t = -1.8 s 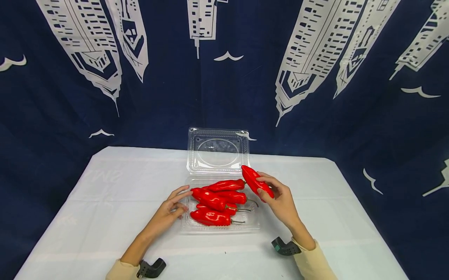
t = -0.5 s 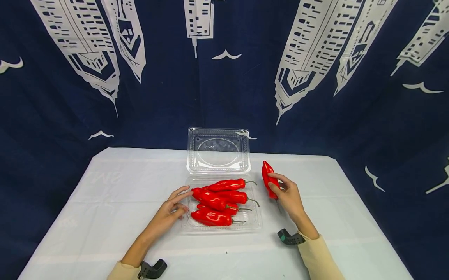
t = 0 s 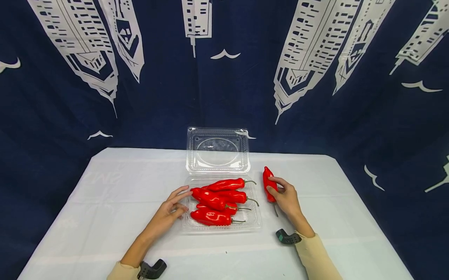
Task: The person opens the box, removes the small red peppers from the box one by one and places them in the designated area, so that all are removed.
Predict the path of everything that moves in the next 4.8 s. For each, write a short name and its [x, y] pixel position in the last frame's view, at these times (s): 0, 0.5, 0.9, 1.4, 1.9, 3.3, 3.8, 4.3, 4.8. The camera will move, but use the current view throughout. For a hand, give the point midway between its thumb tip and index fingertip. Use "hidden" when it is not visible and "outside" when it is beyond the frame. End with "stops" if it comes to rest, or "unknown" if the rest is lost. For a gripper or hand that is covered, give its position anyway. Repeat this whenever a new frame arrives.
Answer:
right hand: [274, 183] [274, 183] [276, 184] [275, 183] [275, 181] [252, 181] [234, 186] [215, 197] [211, 202]

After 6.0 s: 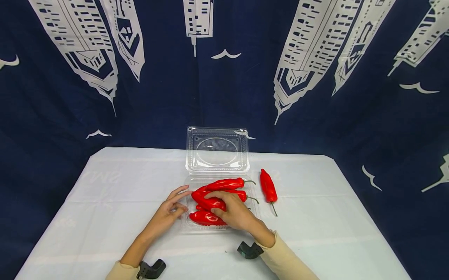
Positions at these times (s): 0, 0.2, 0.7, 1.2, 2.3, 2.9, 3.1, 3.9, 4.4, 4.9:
small red pepper: [208, 201] [208, 201] [211, 203] [214, 201] [240, 182] [265, 174] [268, 173] [279, 178] [280, 182] [281, 185]
right hand: [213, 205] [213, 205] [214, 206] [216, 204] [243, 184] [266, 174] [271, 174] [283, 176] [285, 180] [285, 182]

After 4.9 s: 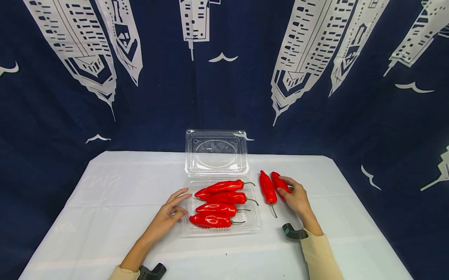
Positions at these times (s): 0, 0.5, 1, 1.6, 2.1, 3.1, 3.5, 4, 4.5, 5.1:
right hand: [284, 183] [285, 183] [286, 182] [284, 182] [285, 182] [278, 178] [260, 183] [244, 192] [240, 196] [239, 197]

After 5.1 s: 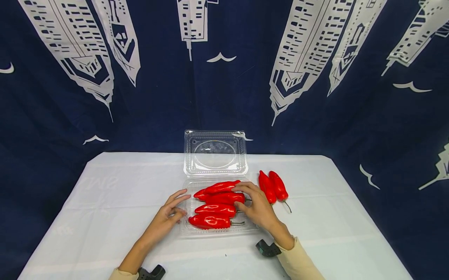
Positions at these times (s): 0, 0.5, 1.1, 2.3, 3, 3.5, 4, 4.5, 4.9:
small red pepper: [227, 198] [227, 198] [228, 199] [229, 200] [231, 202] [231, 201] [235, 198] [242, 192] [246, 187]
right hand: [238, 197] [238, 198] [237, 198] [239, 200] [235, 204] [236, 202] [239, 198] [245, 192] [249, 186]

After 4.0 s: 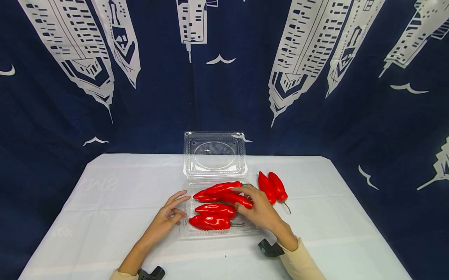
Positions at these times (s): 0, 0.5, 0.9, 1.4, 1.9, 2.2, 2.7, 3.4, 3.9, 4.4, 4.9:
small red pepper: [235, 198] [241, 193] [246, 188] [256, 182] [270, 179] [275, 179] [285, 178] [292, 183] [289, 184] [286, 186] [286, 187]
right hand: [239, 199] [245, 193] [248, 186] [256, 182] [271, 179] [276, 178] [288, 177] [297, 180] [295, 182] stops

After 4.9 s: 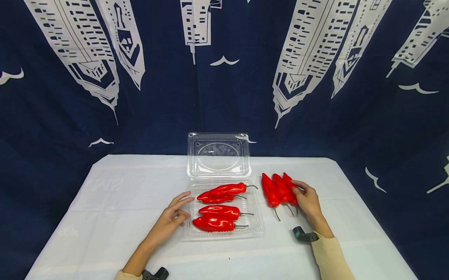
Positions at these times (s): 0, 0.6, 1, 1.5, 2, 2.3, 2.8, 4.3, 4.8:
right hand: [298, 185] [299, 183] [299, 181] [294, 178] [277, 178] [268, 177] [250, 180] [229, 192] [230, 191]

